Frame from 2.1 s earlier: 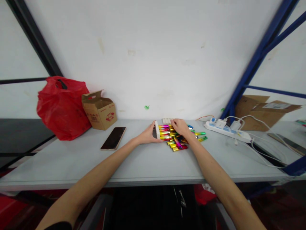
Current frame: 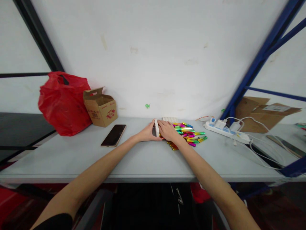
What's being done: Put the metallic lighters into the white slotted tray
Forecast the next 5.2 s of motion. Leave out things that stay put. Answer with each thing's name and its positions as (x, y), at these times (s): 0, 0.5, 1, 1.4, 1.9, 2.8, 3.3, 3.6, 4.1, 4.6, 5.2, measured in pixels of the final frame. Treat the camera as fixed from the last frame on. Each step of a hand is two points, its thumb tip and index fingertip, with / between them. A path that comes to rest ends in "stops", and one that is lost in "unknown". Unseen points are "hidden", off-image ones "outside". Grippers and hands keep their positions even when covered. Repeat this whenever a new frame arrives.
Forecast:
white slotted tray: (157, 128) (157, 128) (157, 128) (156, 128) (156, 128) (154, 130) (149, 128) (152, 130) (145, 126) (147, 123) (145, 120)
bunch of metallic lighters: (165, 133) (165, 136) (165, 133) (164, 133) (163, 133) (161, 134) (157, 134) (158, 134) stops
left hand: (162, 141)/(158, 118) (162, 141)/(157, 118) (161, 141)/(157, 118) (160, 142)/(157, 118) (159, 140)/(154, 115) (157, 141)/(158, 120) (152, 140)/(154, 120) (155, 142)/(156, 121) (148, 137)/(148, 117) (148, 128)/(145, 122) (148, 126)/(144, 113)
right hand: (159, 126)/(156, 122) (159, 126)/(158, 124) (163, 125)/(163, 124) (158, 129)/(157, 127) (160, 128)/(160, 127) (157, 132)/(157, 131) (157, 130)/(157, 130) (154, 134)/(155, 132) stops

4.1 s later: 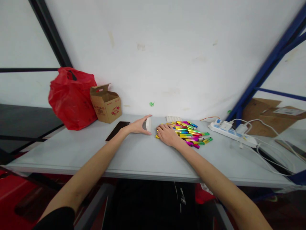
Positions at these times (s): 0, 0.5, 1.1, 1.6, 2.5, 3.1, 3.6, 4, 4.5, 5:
white slotted tray: (149, 124) (151, 121) (148, 118) stops
white slotted tray: (174, 119) (174, 119) (174, 119) (174, 119) (177, 118) (175, 119) (154, 119) (151, 129) (162, 130) (161, 130)
left hand: (151, 135)/(152, 115) (151, 127)/(149, 120) (152, 124)/(148, 111) (151, 125)/(149, 109) (171, 121)/(171, 119) (169, 121)/(167, 120) (151, 123)/(149, 118) (147, 134)/(148, 127) (160, 135)/(161, 127) (156, 137)/(155, 126)
right hand: (157, 132)/(157, 131) (157, 131)/(158, 131) (157, 132)/(157, 130) (164, 123)/(163, 121) (184, 121)/(184, 121) (181, 122)/(181, 123) (181, 122)/(182, 123) (180, 123)/(181, 123) (180, 122)/(181, 122) (178, 117)/(178, 116)

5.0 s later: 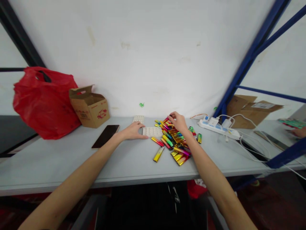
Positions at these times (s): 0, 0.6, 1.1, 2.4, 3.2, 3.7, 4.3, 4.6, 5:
purple and gold metallic lighter: (168, 119) (164, 121) (161, 119) (157, 124) (145, 122) stops
left hand: (148, 138)/(146, 128) (151, 138)/(148, 131) (151, 138)/(147, 131) (152, 135)/(150, 124) (147, 124)/(146, 123) stops
right hand: (168, 117)/(169, 116) (165, 114)/(165, 112) (157, 118)/(157, 120) (156, 120)/(157, 125) (153, 127)/(152, 125) (156, 125)/(154, 125) (153, 139)/(156, 138) (153, 142)/(156, 138) (156, 144)/(159, 141)

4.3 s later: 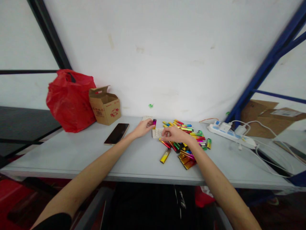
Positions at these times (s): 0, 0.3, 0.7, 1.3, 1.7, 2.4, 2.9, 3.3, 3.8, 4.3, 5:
red and gold metallic lighter: (164, 143) (165, 143) (164, 142) (163, 142) (164, 142) (162, 134) (169, 121) (171, 123) (174, 122) (173, 122) (165, 124)
right hand: (161, 140)/(164, 138) (161, 142)/(164, 139) (163, 145)/(166, 142) (162, 144)/(166, 143) (162, 144)/(165, 143) (160, 136)/(161, 135) (166, 120)/(167, 121) (169, 116)/(169, 120) (168, 118)/(174, 127) (168, 120)/(172, 127) (166, 120)/(167, 123)

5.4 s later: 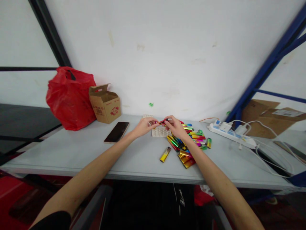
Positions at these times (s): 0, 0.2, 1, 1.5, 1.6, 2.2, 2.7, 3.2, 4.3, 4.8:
red and gold metallic lighter: (161, 122) (159, 123) (152, 121) (154, 125) stops
gold metallic lighter: (165, 155) (165, 155) (165, 155) (165, 155) (165, 155) (165, 155) (165, 152) (161, 135) (169, 122) (168, 122)
left hand: (159, 125)/(159, 124) (160, 126)/(160, 125) (154, 122)/(153, 113) (156, 125)/(156, 121) (155, 125)/(157, 122) (155, 124)/(156, 122) (155, 126)/(158, 119) (156, 128)/(156, 124) (156, 128)/(155, 122) (157, 128)/(156, 119)
right hand: (165, 122)/(165, 121) (163, 124)/(163, 122) (168, 121)/(166, 120) (168, 121)/(166, 120) (168, 122)/(166, 121) (163, 141)/(162, 139) (169, 153)/(167, 148) (164, 134)/(165, 131) (167, 121)/(172, 127) (167, 119)/(166, 123)

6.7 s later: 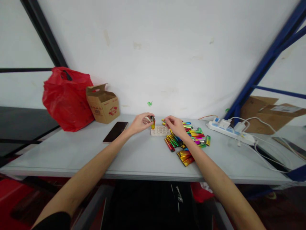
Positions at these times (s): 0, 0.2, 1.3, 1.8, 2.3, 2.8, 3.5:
red metallic lighter: hidden hidden (171, 125) (172, 124) (174, 119) (168, 120) (168, 122)
right hand: (165, 119)/(164, 122) (165, 120)/(164, 123) (170, 127)/(168, 125) (172, 124)/(171, 126) (169, 116)/(169, 118) (167, 115)/(166, 121) (166, 115)/(168, 125)

